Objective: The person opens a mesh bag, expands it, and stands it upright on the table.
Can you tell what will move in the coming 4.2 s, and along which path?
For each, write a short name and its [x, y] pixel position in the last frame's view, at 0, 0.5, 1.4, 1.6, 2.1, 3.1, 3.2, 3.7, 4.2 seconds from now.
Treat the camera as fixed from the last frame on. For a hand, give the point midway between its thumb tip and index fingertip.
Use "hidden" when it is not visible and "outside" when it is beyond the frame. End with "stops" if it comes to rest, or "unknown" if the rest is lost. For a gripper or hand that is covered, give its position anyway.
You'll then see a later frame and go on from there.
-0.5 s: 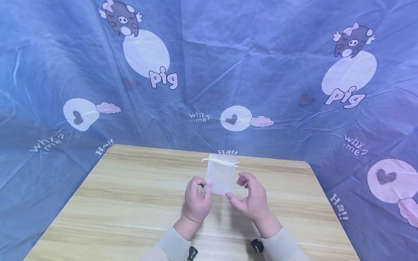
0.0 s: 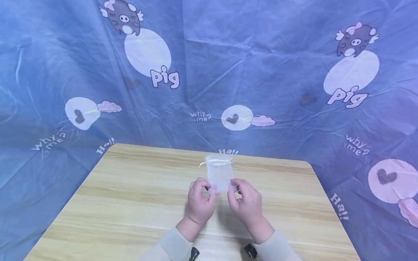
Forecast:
white mesh drawstring bag: [220, 175] [223, 178] [223, 178] [226, 183] [228, 182] [229, 178] stops
left hand: [216, 188] [216, 188] [214, 188] [217, 190] [226, 191] [222, 192] [226, 193] [228, 197] [221, 192]
right hand: [237, 185] [240, 185] [244, 165] [239, 164] [239, 171] [242, 170] [241, 171] [242, 170] [240, 174]

